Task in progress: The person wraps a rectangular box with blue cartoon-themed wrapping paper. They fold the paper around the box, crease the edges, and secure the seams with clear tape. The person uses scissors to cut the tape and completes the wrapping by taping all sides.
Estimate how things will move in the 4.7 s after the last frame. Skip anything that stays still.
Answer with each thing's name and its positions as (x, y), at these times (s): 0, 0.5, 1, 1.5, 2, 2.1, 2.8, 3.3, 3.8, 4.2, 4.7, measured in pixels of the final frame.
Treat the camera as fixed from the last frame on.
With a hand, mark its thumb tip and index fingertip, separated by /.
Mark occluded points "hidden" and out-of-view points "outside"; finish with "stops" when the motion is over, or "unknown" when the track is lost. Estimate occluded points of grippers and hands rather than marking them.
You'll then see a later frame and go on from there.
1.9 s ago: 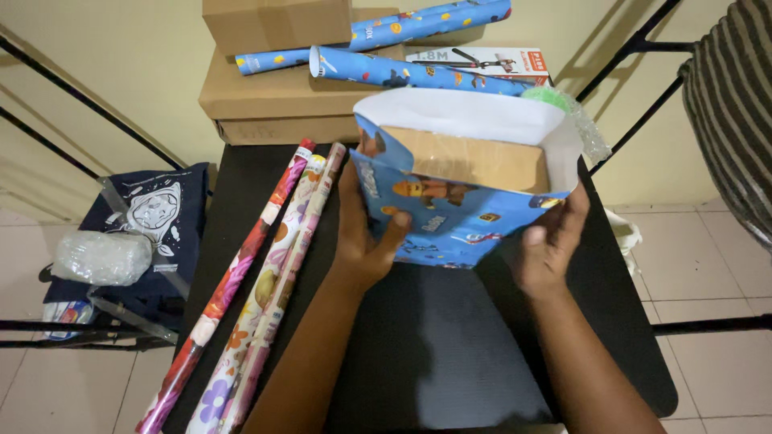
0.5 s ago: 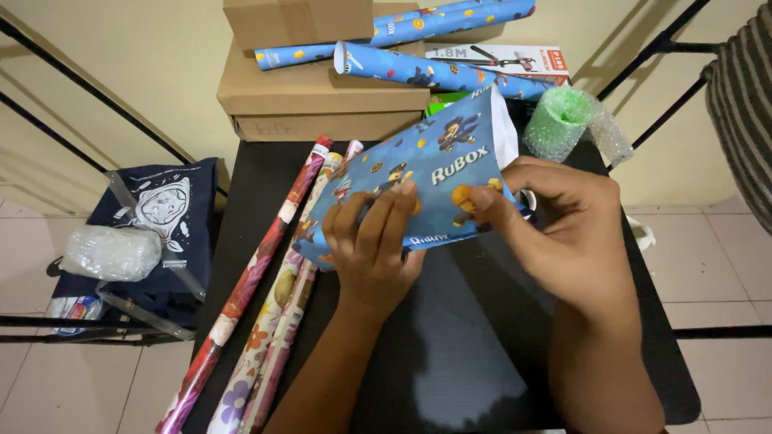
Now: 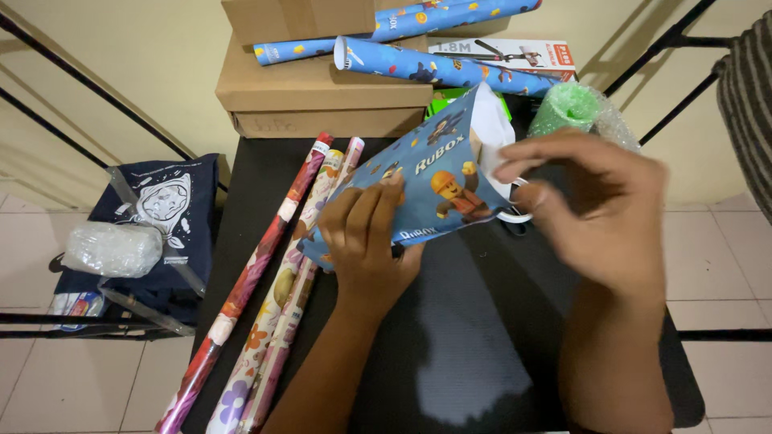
box in blue cartoon wrapping paper: (416, 181) (451, 191) (420, 204) (451, 229) (449, 221) (450, 218) (445, 227) (403, 200) (407, 203) (413, 206) (421, 205)
left hand: (416, 225)/(396, 182) (421, 235)/(356, 185) (380, 225)/(304, 175) (397, 232)/(346, 164) (403, 230)/(364, 171) (406, 235)/(365, 173) (408, 228)/(374, 169) (359, 205)/(301, 161) (363, 215)/(316, 167) (365, 233)/(337, 190) (385, 242)/(366, 205)
right hand: (523, 176)/(520, 164) (565, 129)/(578, 106) (525, 179)/(518, 120) (582, 159)/(549, 190) (529, 171)/(529, 170) (532, 189)/(533, 183) (502, 150)/(514, 161) (455, 170)/(464, 109) (461, 172)/(463, 128) (482, 196)/(471, 156) (496, 208)/(463, 174)

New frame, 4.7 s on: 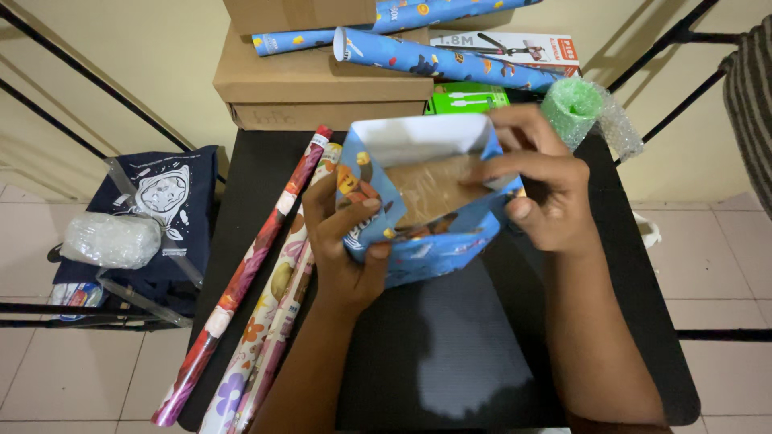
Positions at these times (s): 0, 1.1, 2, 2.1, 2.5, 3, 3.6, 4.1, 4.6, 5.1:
box in blue cartoon wrapping paper: (428, 203) (403, 193) (396, 199) (397, 201) (401, 208) (406, 211) (416, 211) (425, 205) (428, 201) (417, 204)
left hand: (391, 239)/(371, 201) (347, 206)/(343, 207) (345, 198)/(319, 154) (344, 198)/(321, 156) (340, 186)/(334, 162) (339, 179)/(345, 163) (356, 185)/(366, 167) (351, 182)/(367, 180) (386, 189)/(380, 184) (406, 189)/(368, 171)
right hand: (508, 209)/(473, 172) (474, 168)/(482, 184) (464, 169)/(462, 143) (461, 166)/(459, 146) (464, 171)/(464, 158) (473, 171)/(472, 161) (485, 168)/(481, 159) (489, 173)/(480, 172) (499, 173)/(483, 169) (452, 183)/(468, 165)

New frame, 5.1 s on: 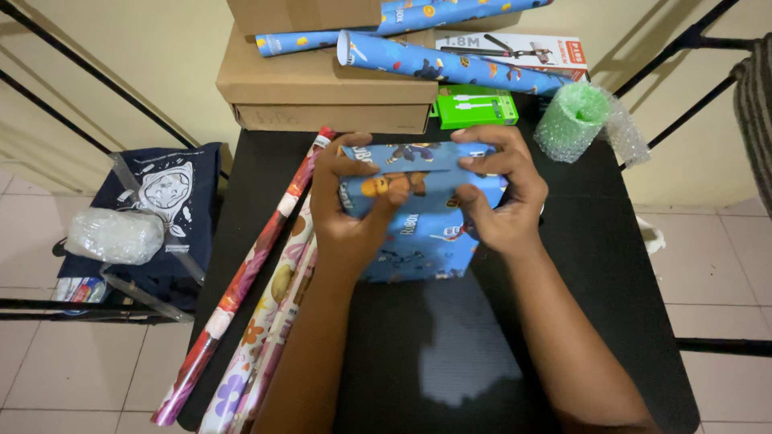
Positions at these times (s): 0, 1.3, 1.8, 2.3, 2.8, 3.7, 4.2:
left hand: (408, 190)/(369, 171) (394, 197)/(411, 179) (382, 189)/(373, 161) (398, 179)/(390, 173) (416, 192)/(422, 147) (408, 182)/(401, 160) (322, 169)/(337, 135)
right hand: (454, 184)/(471, 166) (440, 183)/(438, 151) (419, 200)/(419, 158) (422, 192)/(422, 165) (428, 187)/(430, 167) (479, 169)/(475, 154) (483, 167)/(477, 154)

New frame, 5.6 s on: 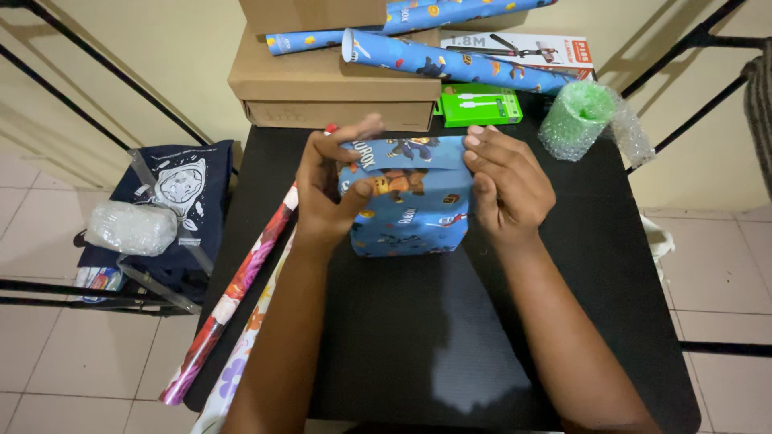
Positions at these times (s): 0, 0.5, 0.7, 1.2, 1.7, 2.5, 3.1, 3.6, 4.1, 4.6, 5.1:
box in blue cartoon wrapping paper: (408, 193) (424, 193) (422, 191) (420, 187) (433, 184) (423, 183) (416, 186) stops
roll of tape: (532, 196) (532, 196) (532, 196) (532, 196) (532, 196) (536, 159) (480, 148) (469, 154) (478, 145) stops
left hand: (372, 179)/(350, 158) (435, 193)/(429, 151) (430, 188)/(423, 164) (425, 182)/(425, 166) (413, 188)/(424, 168) (418, 185)/(426, 164) (425, 188)/(427, 164) (424, 185)/(416, 175) (429, 184)/(421, 177) (424, 181)/(421, 175) (415, 181)/(414, 177)
right hand: (472, 165)/(468, 154) (466, 171)/(465, 157) (458, 181)/(461, 153) (445, 189)/(462, 159) (527, 147)/(524, 143) (505, 196)/(519, 192) (447, 191)/(457, 178) (445, 202)/(454, 185) (448, 192)/(457, 178) (442, 190)/(451, 177) (438, 186)/(447, 173)

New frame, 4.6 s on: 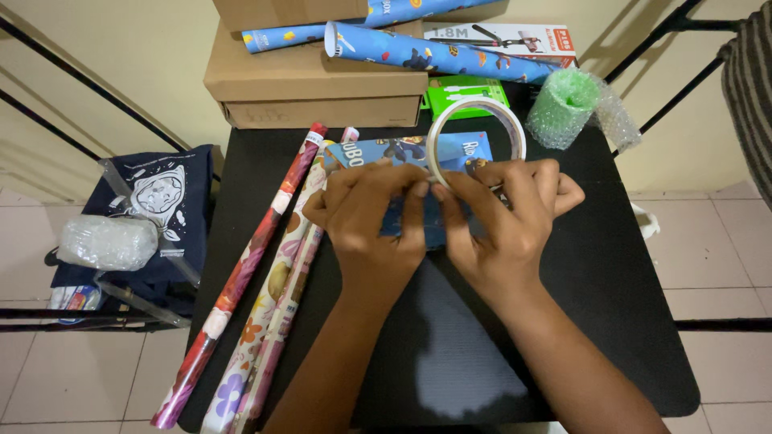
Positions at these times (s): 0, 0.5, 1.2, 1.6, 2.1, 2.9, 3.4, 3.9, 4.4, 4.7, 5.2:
roll of tape: (475, 142) (472, 142) (466, 149) (467, 157) (463, 158) (456, 154) (457, 157) (453, 157) (455, 156) (459, 154) (496, 188)
black-handled scissors: (509, 204) (509, 204) (509, 204) (509, 204) (516, 200) (474, 176) (495, 170) (449, 154) (460, 152) (467, 171) (531, 145)
left hand: (421, 184)/(419, 178) (413, 184)/(412, 180) (445, 195)/(417, 153) (467, 207)/(412, 151) (453, 197)/(410, 153) (462, 196)/(406, 153) (458, 195)/(405, 154) (458, 194)/(404, 155) (454, 196)/(401, 153) (456, 196)/(400, 158) (457, 198)/(405, 160)
right hand: (439, 191)/(449, 177) (435, 187)/(445, 174) (456, 195)/(447, 163) (526, 174)/(527, 170) (518, 216)/(526, 196) (508, 201)/(506, 161) (546, 194)/(543, 131) (495, 129)/(469, 107) (520, 153)/(483, 102) (517, 197)/(504, 123) (541, 172)/(552, 158)

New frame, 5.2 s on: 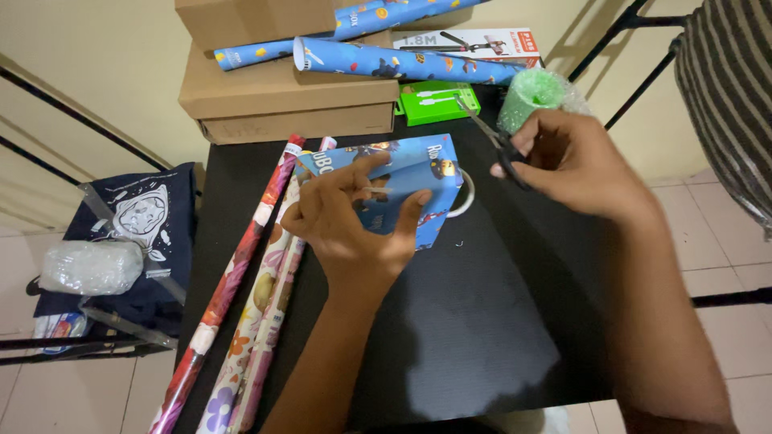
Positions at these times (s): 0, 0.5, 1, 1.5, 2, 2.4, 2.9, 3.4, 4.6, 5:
black-handled scissors: (498, 145) (475, 188) hidden hidden hidden hidden hidden hidden hidden hidden
cut piece of tape: (376, 193) (380, 192) (380, 190) (378, 188) (387, 177) (388, 175) (393, 177) (392, 174) (388, 179) (387, 181)
left hand: (431, 196)/(380, 163) (429, 197)/(382, 164) (426, 194)/(376, 170) (397, 195)/(369, 164) (411, 199)/(379, 166) (409, 206)/(370, 167) (393, 204)/(379, 183) (398, 199)/(369, 194) (394, 200)/(380, 182) (394, 202)/(382, 180)
right hand: (510, 169)/(519, 156) (476, 198)/(485, 188) (468, 165)/(473, 154) (393, 193)/(395, 172) (402, 176)/(405, 173) (404, 176)/(407, 171) (412, 174)/(413, 162) (407, 172)/(404, 165) (400, 182)/(414, 172) (403, 182)/(420, 158)

